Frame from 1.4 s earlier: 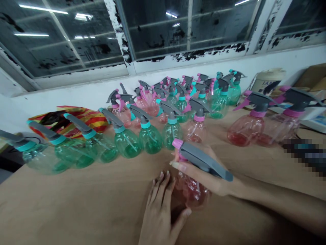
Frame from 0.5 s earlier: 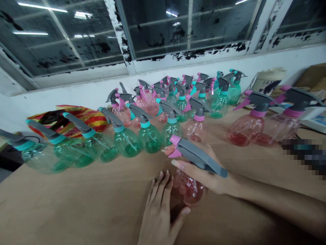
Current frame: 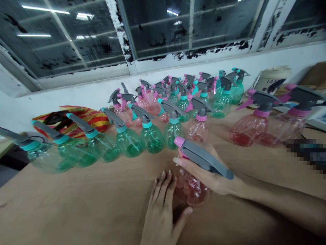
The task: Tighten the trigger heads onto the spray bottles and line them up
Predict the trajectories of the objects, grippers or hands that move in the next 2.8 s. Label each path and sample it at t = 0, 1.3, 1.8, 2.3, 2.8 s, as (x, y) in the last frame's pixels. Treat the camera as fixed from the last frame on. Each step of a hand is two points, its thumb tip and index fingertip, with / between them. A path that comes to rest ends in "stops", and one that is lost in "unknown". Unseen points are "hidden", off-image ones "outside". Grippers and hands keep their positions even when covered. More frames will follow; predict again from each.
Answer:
pink spray bottle with grey trigger head: (197, 175) (199, 177) (207, 180) (206, 178) (208, 174)
right hand: (176, 161)/(184, 168) (181, 162)/(186, 167) (189, 175)/(184, 160) (193, 186)/(191, 168) (206, 195)/(209, 163)

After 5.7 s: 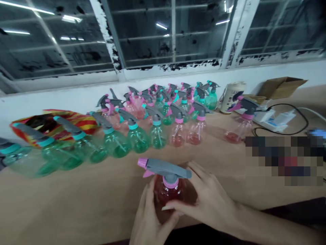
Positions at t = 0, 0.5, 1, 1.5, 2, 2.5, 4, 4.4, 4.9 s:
pink spray bottle with grey trigger head: (170, 186) (154, 192) (156, 168) (153, 164) stops
left hand: (171, 206)/(155, 175) (167, 209)/(154, 175) (160, 208)/(142, 173) (155, 202)/(145, 173) (155, 200)/(146, 172) (154, 202)/(147, 174) stops
right hand: (165, 206)/(176, 181) (135, 186)/(134, 169) (147, 157)/(147, 158) (143, 156)/(148, 158) (143, 154)/(145, 158) (145, 154)/(142, 153) (144, 157)/(144, 159) (143, 158)/(146, 162) (143, 156)/(144, 156)

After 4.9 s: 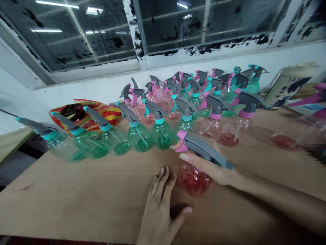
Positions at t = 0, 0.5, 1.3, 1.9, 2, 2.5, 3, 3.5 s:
pink spray bottle with grey trigger head: (196, 169) (195, 167) (198, 168) (196, 167) (197, 167) (196, 168) (204, 173) (207, 174)
right hand: (180, 157)/(179, 155) (179, 153)/(176, 149) (178, 153)/(187, 156) (177, 159)/(183, 157) (177, 159)/(183, 157) (177, 155)/(184, 157) (185, 166)/(185, 158) (191, 183)/(190, 147)

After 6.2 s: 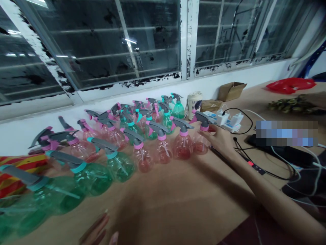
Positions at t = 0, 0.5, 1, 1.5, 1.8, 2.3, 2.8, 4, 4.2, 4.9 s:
pink spray bottle with grey trigger head: (203, 137) (213, 152) (154, 224) outside outside outside outside outside outside outside
right hand: (199, 130)/(203, 131) (210, 144)/(215, 146) (149, 211)/(161, 202) outside outside outside outside outside/(81, 230) outside/(80, 227) outside/(87, 239)

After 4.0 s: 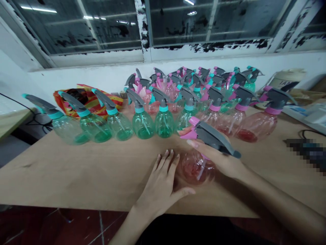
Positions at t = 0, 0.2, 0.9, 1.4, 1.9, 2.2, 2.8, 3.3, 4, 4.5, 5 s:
left hand: (197, 194)/(180, 157) (194, 190)/(181, 159) (192, 189)/(181, 161) stops
right hand: (188, 143)/(183, 136) (187, 144)/(182, 134) (188, 143)/(188, 143) (188, 145)/(185, 140) (188, 145)/(180, 135) (188, 141)/(187, 146) (189, 144)/(186, 142) (190, 145)/(185, 140) (190, 145)/(184, 135) (188, 146)/(183, 133) (187, 145)/(183, 138)

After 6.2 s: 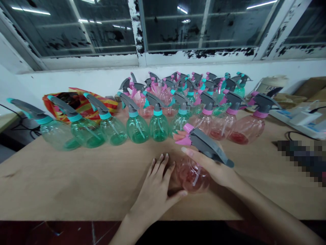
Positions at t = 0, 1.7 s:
right hand: (183, 151)/(178, 140) (183, 166)/(184, 152)

